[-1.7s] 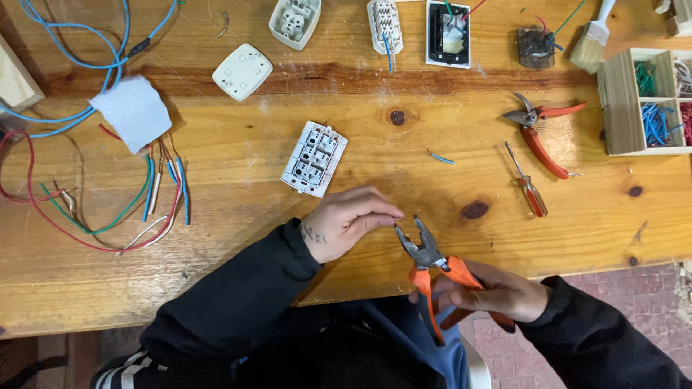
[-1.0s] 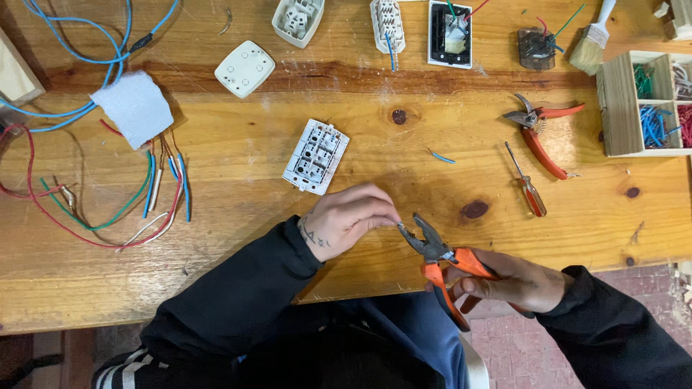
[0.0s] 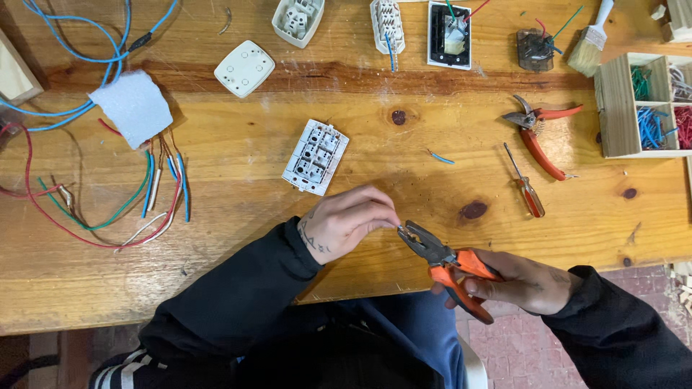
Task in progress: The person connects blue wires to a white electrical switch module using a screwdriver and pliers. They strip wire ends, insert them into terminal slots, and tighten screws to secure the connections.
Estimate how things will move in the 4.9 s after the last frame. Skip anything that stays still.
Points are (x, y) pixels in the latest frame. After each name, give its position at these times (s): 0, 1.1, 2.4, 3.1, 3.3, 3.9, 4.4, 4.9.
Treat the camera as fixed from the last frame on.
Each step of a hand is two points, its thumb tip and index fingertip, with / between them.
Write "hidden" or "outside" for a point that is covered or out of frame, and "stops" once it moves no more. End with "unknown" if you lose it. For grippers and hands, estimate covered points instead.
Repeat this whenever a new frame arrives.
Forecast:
orange-handled pliers: (451, 263) (452, 264) (458, 233) (470, 231) (475, 229) (479, 223) (474, 227) (481, 228)
short blue wire piece: (398, 227) (398, 229) (394, 234) (402, 239) (403, 237) (405, 231) (401, 233) (404, 243)
left hand: (391, 221)/(398, 220) (390, 222)/(397, 222) (391, 235)/(385, 245) (397, 238)/(396, 244) (400, 246)/(403, 256) (400, 234)/(404, 246) (398, 235)/(393, 236) (400, 246)/(400, 257)
right hand: (466, 288)/(436, 288) (469, 288)/(447, 295) (472, 214)/(476, 210) (487, 200)/(498, 199) (487, 198)/(497, 195) (498, 195)/(506, 193) (505, 190)/(504, 196) (473, 202)/(507, 191)

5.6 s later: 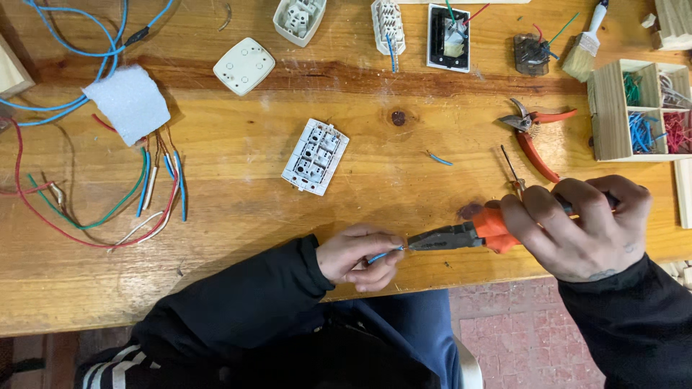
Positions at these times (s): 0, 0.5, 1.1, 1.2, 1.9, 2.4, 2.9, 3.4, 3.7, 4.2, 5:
orange-handled pliers: (483, 230) (487, 216) (483, 223) (481, 221) (448, 264) (441, 258) (449, 262) (455, 269) (453, 272) (455, 239) (477, 238)
short blue wire piece: (383, 255) (391, 228) (398, 237) (394, 234) (391, 212) (395, 215) (395, 220) (399, 226) (393, 234) (397, 245) (402, 260)
left hand: (400, 243)/(388, 265) (406, 243)/(407, 222) (399, 232)/(391, 259) (396, 229)/(382, 262) (388, 215)/(401, 207) (379, 200)/(395, 207) (382, 203)/(397, 209) (382, 209)/(401, 215) (389, 220)/(396, 222) (390, 233)/(387, 236) (399, 262)/(403, 280)
right hand: (491, 196)/(517, 201) (469, 202)/(519, 188) (476, 199)/(514, 190) (463, 205)/(512, 188) (453, 289)/(418, 258) (452, 279)/(428, 279) (459, 280)/(437, 289) (465, 284)/(442, 289) (455, 290)/(447, 298) (471, 255)/(463, 224) (488, 202)/(489, 199)

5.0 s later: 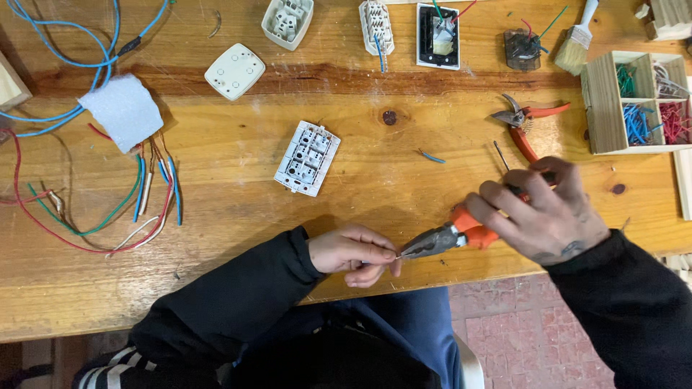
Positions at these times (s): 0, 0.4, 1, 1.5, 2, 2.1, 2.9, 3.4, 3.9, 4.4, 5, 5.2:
orange-handled pliers: (463, 230) (632, 210) (631, 200) (591, 207) stops
short blue wire piece: (395, 256) (407, 263) (425, 271) (417, 175) (410, 79) (406, 88) (397, 126) (418, 129) (367, 135) (360, 135) stops
white triple switch module: (307, 159) (307, 159) (307, 159) (307, 159) (307, 159) (304, 154) (328, 166) (335, 142) (322, 136) (326, 139) (327, 143) (328, 145)
left hand: (391, 258)/(396, 276) (389, 238)/(401, 246) (416, 263)/(421, 262) (395, 210)/(406, 207) (276, 135)/(265, 128) (287, 147)/(278, 139) (321, 169)/(301, 161) (325, 154)/(312, 144) (318, 146)/(317, 128) (327, 153)/(320, 129) (332, 151)/(324, 134) (333, 151)/(327, 138)
right hand: (476, 195)/(478, 192) (606, 227)/(637, 210) (599, 215)/(643, 202) (415, 205)/(402, 199) (424, 81)/(418, 72) (422, 88)/(413, 82) (408, 119)/(394, 122) (427, 128)/(412, 130) (365, 136)/(359, 135) (357, 134)/(351, 132) stops

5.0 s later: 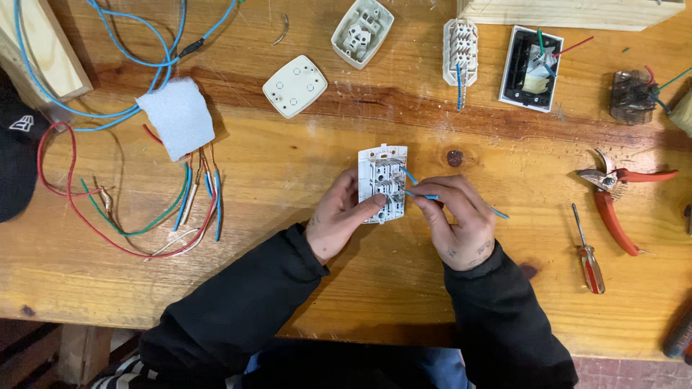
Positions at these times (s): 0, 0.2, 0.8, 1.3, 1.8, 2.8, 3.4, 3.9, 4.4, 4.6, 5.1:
short blue wire piece: (423, 196) (424, 194) (422, 194) (415, 198) (410, 200) (370, 195) (349, 187) (343, 184) (344, 181) (351, 179) (344, 170)
white triple switch module: (382, 185) (383, 188) (382, 190) (381, 192) (382, 195) (379, 201) (368, 196) (363, 190) (360, 186) (357, 183) (349, 177)
orange-handled screwdriver: (587, 253) (587, 253) (587, 253) (587, 253) (587, 253) (590, 258) (509, 214) (432, 205) (425, 199) (425, 193) (416, 194)
left hand: (387, 199)/(380, 172) (389, 201)/(382, 178) (386, 204)/(379, 180) (386, 203)/(381, 179) (385, 202)/(380, 182) (363, 199)/(379, 166) (357, 199)/(370, 168) (344, 190)/(352, 155) (346, 187)/(349, 154) (348, 184)/(344, 152) (344, 180)/(338, 145)
right hand: (417, 194)/(413, 188) (418, 194)/(414, 189) (415, 192)/(414, 191) (406, 196)/(404, 193) (402, 198)/(401, 194) (583, 271)/(608, 262) (628, 230)/(590, 205) (493, 231)/(487, 197) (473, 217)/(468, 188) (439, 204)/(454, 181) (444, 209)/(446, 196)

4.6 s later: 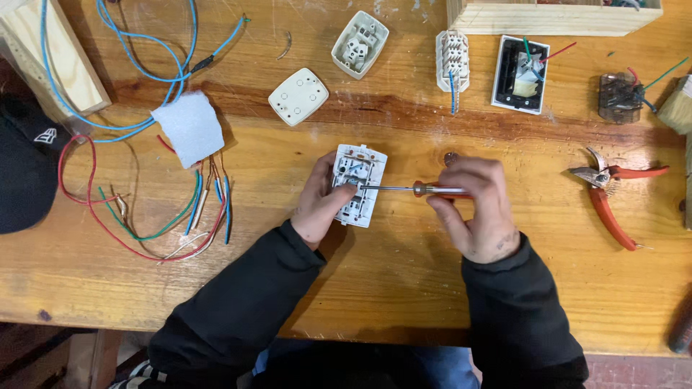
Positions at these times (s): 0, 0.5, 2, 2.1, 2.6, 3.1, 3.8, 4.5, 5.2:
short blue wire piece: (353, 182) (345, 173) (341, 172) (343, 174) (345, 173) (346, 173) (341, 174) (356, 181) (361, 185)
white triple switch module: (358, 185) (351, 180) (346, 176) (348, 180) (351, 181) (348, 180) (353, 181) (361, 187) (361, 184)
orange-handled screwdriver: (422, 189) (413, 191) (407, 195) (410, 197) (413, 189) (419, 182) (420, 192) (428, 195) (427, 201)
left hand: (349, 186)/(345, 156) (346, 182)/(339, 150) (341, 180)/(333, 147) (342, 181)/(335, 148) (347, 182)/(339, 156) (349, 182)/(335, 154) (348, 181)/(342, 149) (358, 189)/(349, 157) (360, 194)/(349, 155)
right hand: (435, 198)/(449, 176) (441, 203)/(441, 191) (415, 206)/(425, 193) (414, 210)/(426, 196) (456, 205)/(454, 192) (459, 194)/(459, 155) (470, 205)/(454, 177) (464, 205)/(465, 183) (472, 199)/(449, 194)

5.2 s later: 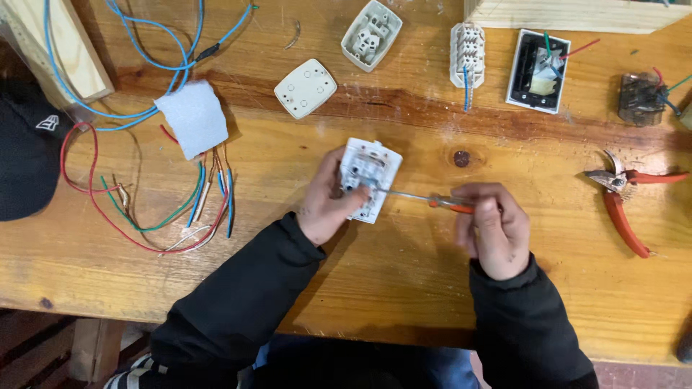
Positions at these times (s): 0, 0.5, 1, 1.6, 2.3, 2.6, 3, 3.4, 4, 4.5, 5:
short blue wire piece: (368, 182) (367, 170) (371, 159) (387, 156) (389, 170) (392, 175) (399, 173) stops
short blue wire piece: (513, 214) (513, 214) (504, 214) (397, 204) (376, 197) (378, 192) (386, 194) (385, 201) (385, 200) (385, 206) (396, 205)
white triple switch module: (368, 180) (370, 179) (373, 170) (363, 154) (358, 153) (359, 155) (357, 160) stops
orange-handled screwdriver: (436, 201) (593, 171) (526, 224) (451, 213) (414, 222) (408, 218) (400, 209) (401, 215) (402, 217) (398, 223) (406, 218)
left hand: (366, 191)/(357, 151) (370, 198)/(360, 146) (374, 204)/(353, 140) (375, 198)/(336, 125) (370, 195)/(334, 131) (370, 194)/(336, 131) (367, 192)/(334, 140) (369, 193)/(337, 145) (370, 194)/(334, 142) stops
right hand: (483, 200)/(459, 194) (672, 198)/(633, 175) (512, 215)/(521, 204) (411, 200)/(412, 195) (388, 198)/(386, 197) (391, 194)/(387, 191) (386, 190)/(383, 185) (387, 192)/(385, 190) (388, 193)/(385, 190) (392, 196)/(383, 191) (388, 197)/(390, 194)

